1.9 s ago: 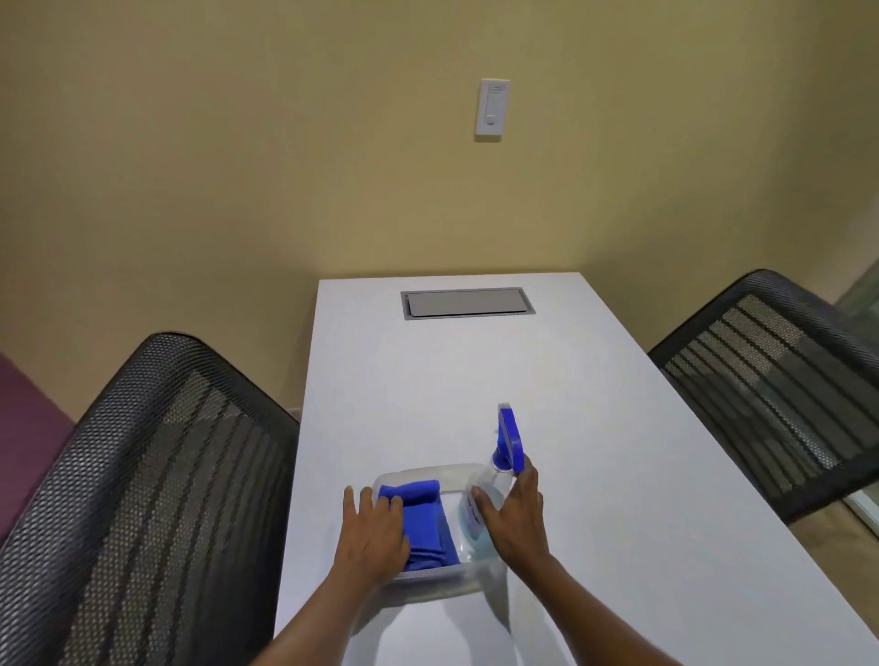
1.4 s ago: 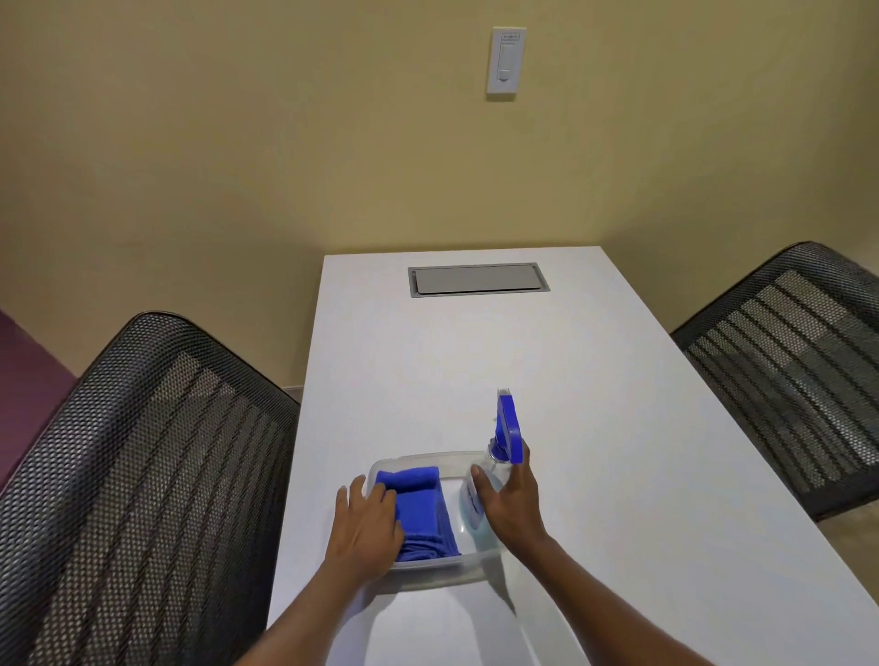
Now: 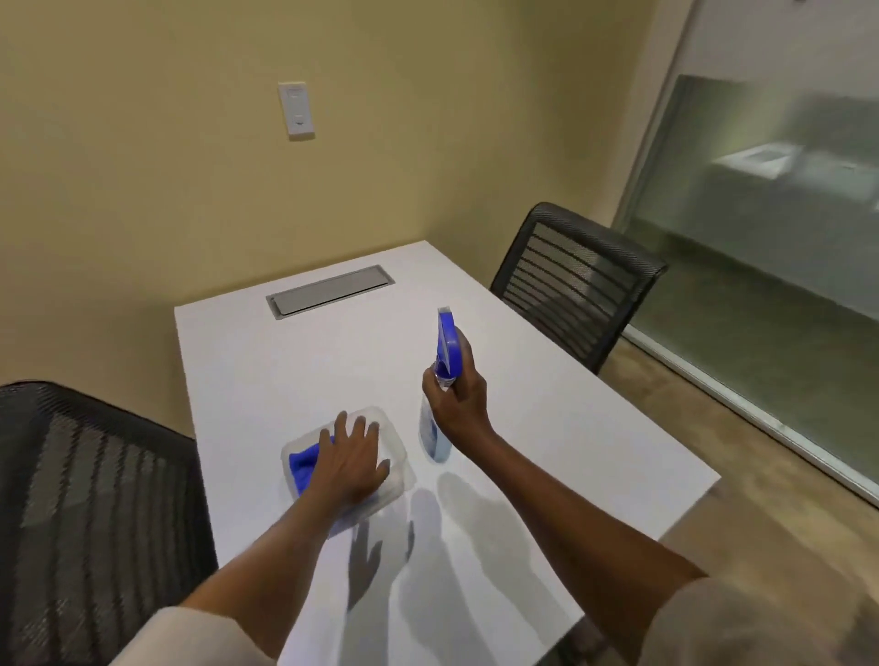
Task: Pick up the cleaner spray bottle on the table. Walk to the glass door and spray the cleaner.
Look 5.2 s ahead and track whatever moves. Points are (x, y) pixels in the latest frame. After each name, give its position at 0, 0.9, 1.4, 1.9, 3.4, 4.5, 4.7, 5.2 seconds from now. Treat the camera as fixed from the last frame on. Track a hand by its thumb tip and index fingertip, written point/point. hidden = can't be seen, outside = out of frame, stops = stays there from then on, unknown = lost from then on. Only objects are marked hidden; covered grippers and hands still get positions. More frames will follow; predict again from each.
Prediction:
left hand: (390, 457)/(373, 422) outside unknown

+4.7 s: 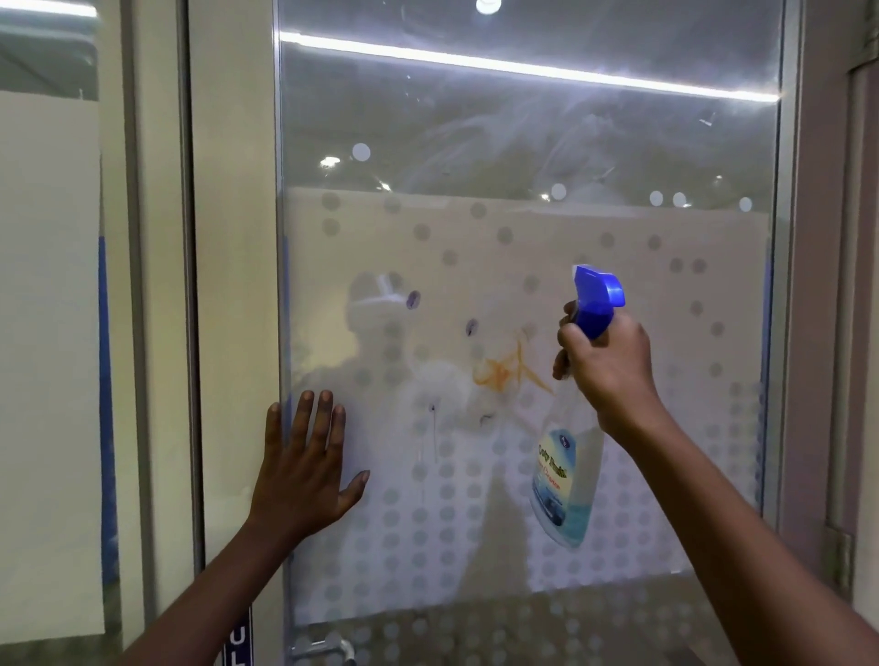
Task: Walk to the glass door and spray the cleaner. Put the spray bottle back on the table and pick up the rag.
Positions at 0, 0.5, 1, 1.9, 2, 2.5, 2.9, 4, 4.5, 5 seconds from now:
clear spray bottle with blue trigger: (577, 416) (604, 527) (537, 597) outside outside hidden hidden hidden hidden hidden
left hand: (361, 466)/(336, 400) (360, 466)/(336, 399) (360, 466)/(338, 400) outside outside unknown
right hand: (566, 332)/(564, 320) (585, 444)/(587, 438) (509, 535)/(511, 527) outside outside unknown

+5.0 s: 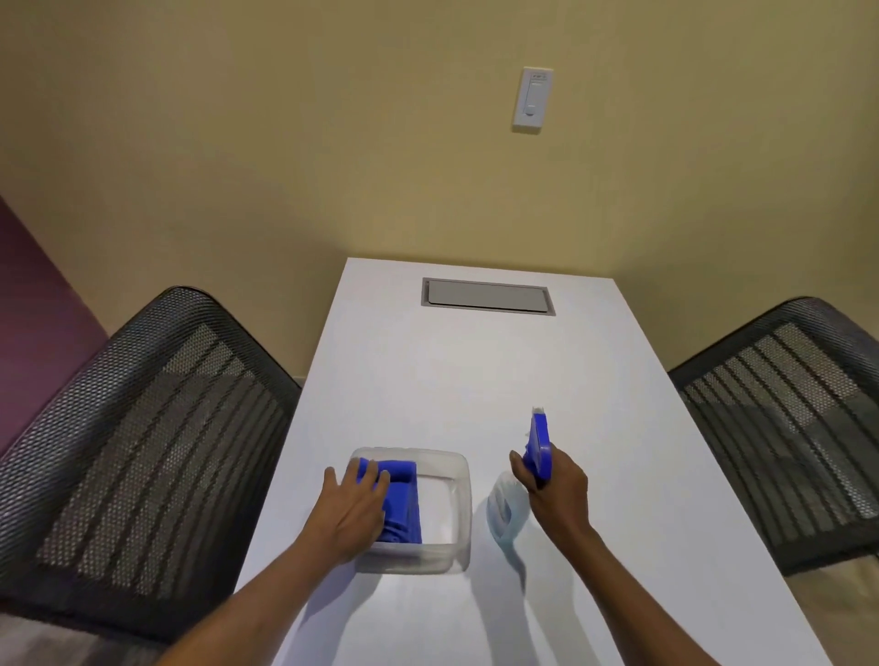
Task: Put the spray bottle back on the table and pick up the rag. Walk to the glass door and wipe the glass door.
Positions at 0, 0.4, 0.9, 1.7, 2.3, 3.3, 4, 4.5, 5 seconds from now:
blue microfiber rag: (396, 501) (396, 501) (396, 501) (384, 492) (388, 494) (401, 635) hidden hidden hidden
left hand: (382, 507)/(380, 468) (383, 506)/(378, 467) (384, 509)/(371, 473) (374, 513)/(353, 487) (358, 480)/(336, 475) (446, 556)/(459, 524) unknown
right hand: (515, 456)/(533, 474) (513, 477)/(549, 465) (433, 517)/(453, 501) (378, 511)/(405, 503) (386, 499)/(391, 490) (468, 571)/(556, 505) unknown

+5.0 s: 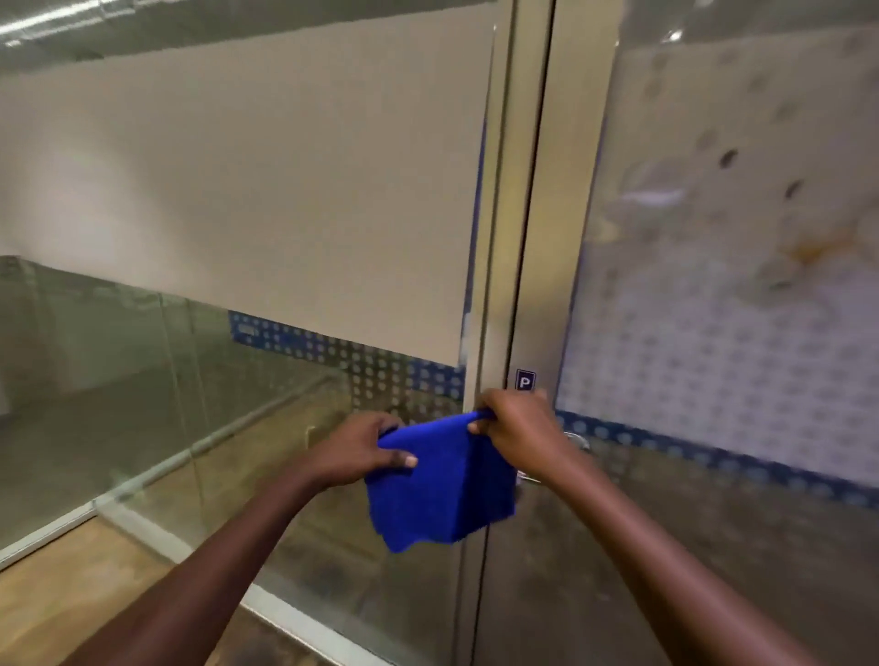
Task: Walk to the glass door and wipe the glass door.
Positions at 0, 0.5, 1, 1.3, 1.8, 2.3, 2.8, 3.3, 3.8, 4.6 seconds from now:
blue microfiber rag: (441, 479) (629, 463) (780, 389) (793, 369) (813, 358) outside (851, 197) (732, 222) (813, 345) (755, 254)
left hand: (417, 462)/(401, 458) (619, 405)/(612, 403) (732, 343)/(734, 332) (737, 319)/(733, 311) (734, 307)/(707, 283) (675, 279)/(662, 222) (671, 265)/(651, 216) (665, 265)/(638, 194) (658, 294)/(628, 234) (664, 320)/(653, 253)
right hand: (466, 422)/(475, 425) (706, 412)/(708, 420) (838, 365)/(852, 368) (778, 345)/(849, 349) (738, 317)/(773, 328) (811, 292)/outside (760, 167)/(843, 120) (648, 246)/(676, 189) (720, 340)/(757, 306) (669, 266)/(702, 214)

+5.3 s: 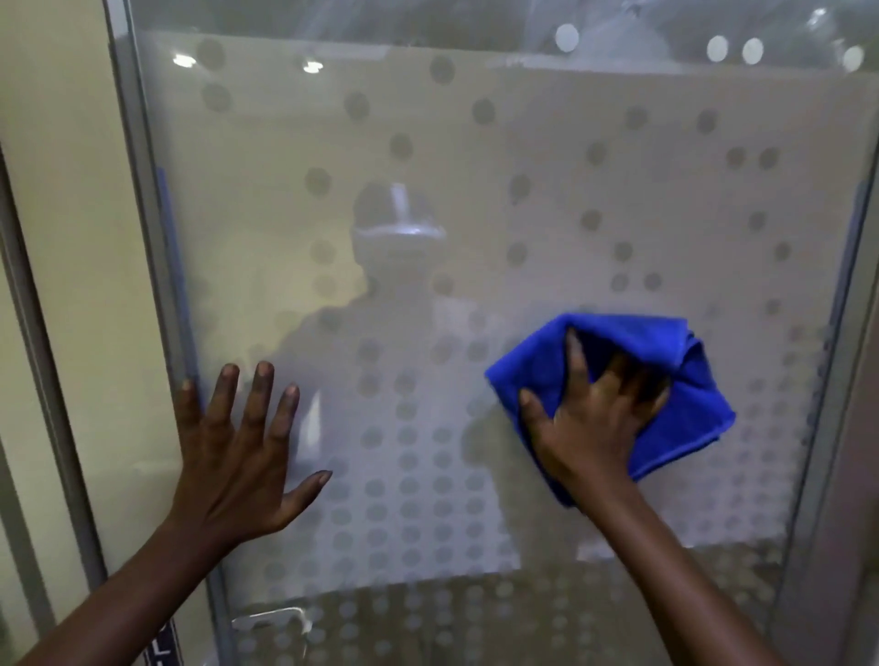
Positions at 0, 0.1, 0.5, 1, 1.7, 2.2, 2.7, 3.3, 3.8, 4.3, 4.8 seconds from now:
blue microfiber rag: (611, 398) (620, 358) (447, 295) (500, 426) (450, 245) (394, 365) (399, 373) (379, 506) (257, 644) outside outside
left hand: (322, 456)/(290, 371) (324, 457)/(291, 372) (322, 466)/(286, 376) (337, 474)/(303, 388) (336, 443)/(293, 363) (320, 401)/(278, 349) (337, 353)/(332, 358) (311, 418)/(355, 424) (185, 496)/(235, 515) outside outside
right hand: (523, 383)/(571, 330) (530, 331)/(585, 280) (348, 337)/(370, 254) (425, 465)/(438, 398) (341, 286)/(369, 199) (343, 451)/(312, 369) (391, 391)/(372, 311) (399, 454)/(405, 394) (365, 590)/(343, 608) outside outside

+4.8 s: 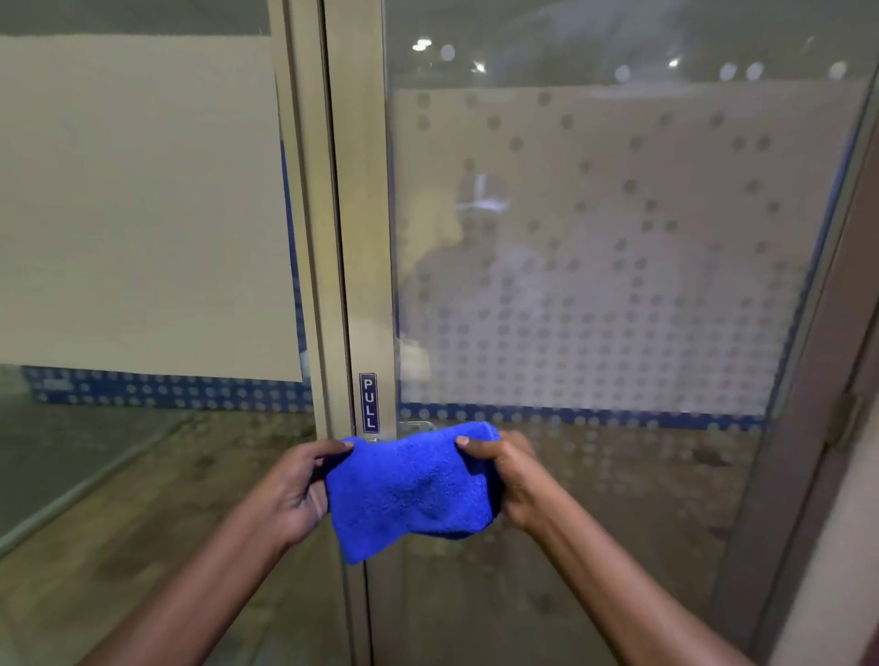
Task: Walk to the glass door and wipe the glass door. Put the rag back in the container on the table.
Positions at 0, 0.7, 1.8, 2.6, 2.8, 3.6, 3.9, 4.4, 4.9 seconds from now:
blue microfiber rag: (412, 488) (453, 491) (384, 494) (148, 634) outside hidden hidden hidden hidden
left hand: (353, 456)/(364, 453) (401, 496)/(388, 431) (349, 498)/(342, 481) (147, 607)/(165, 546) (48, 654)/(92, 607) unknown
right hand: (453, 448)/(456, 446) (494, 458)/(489, 457) (420, 431)/(428, 455) (79, 520)/(134, 496) (114, 487)/(126, 509) unknown

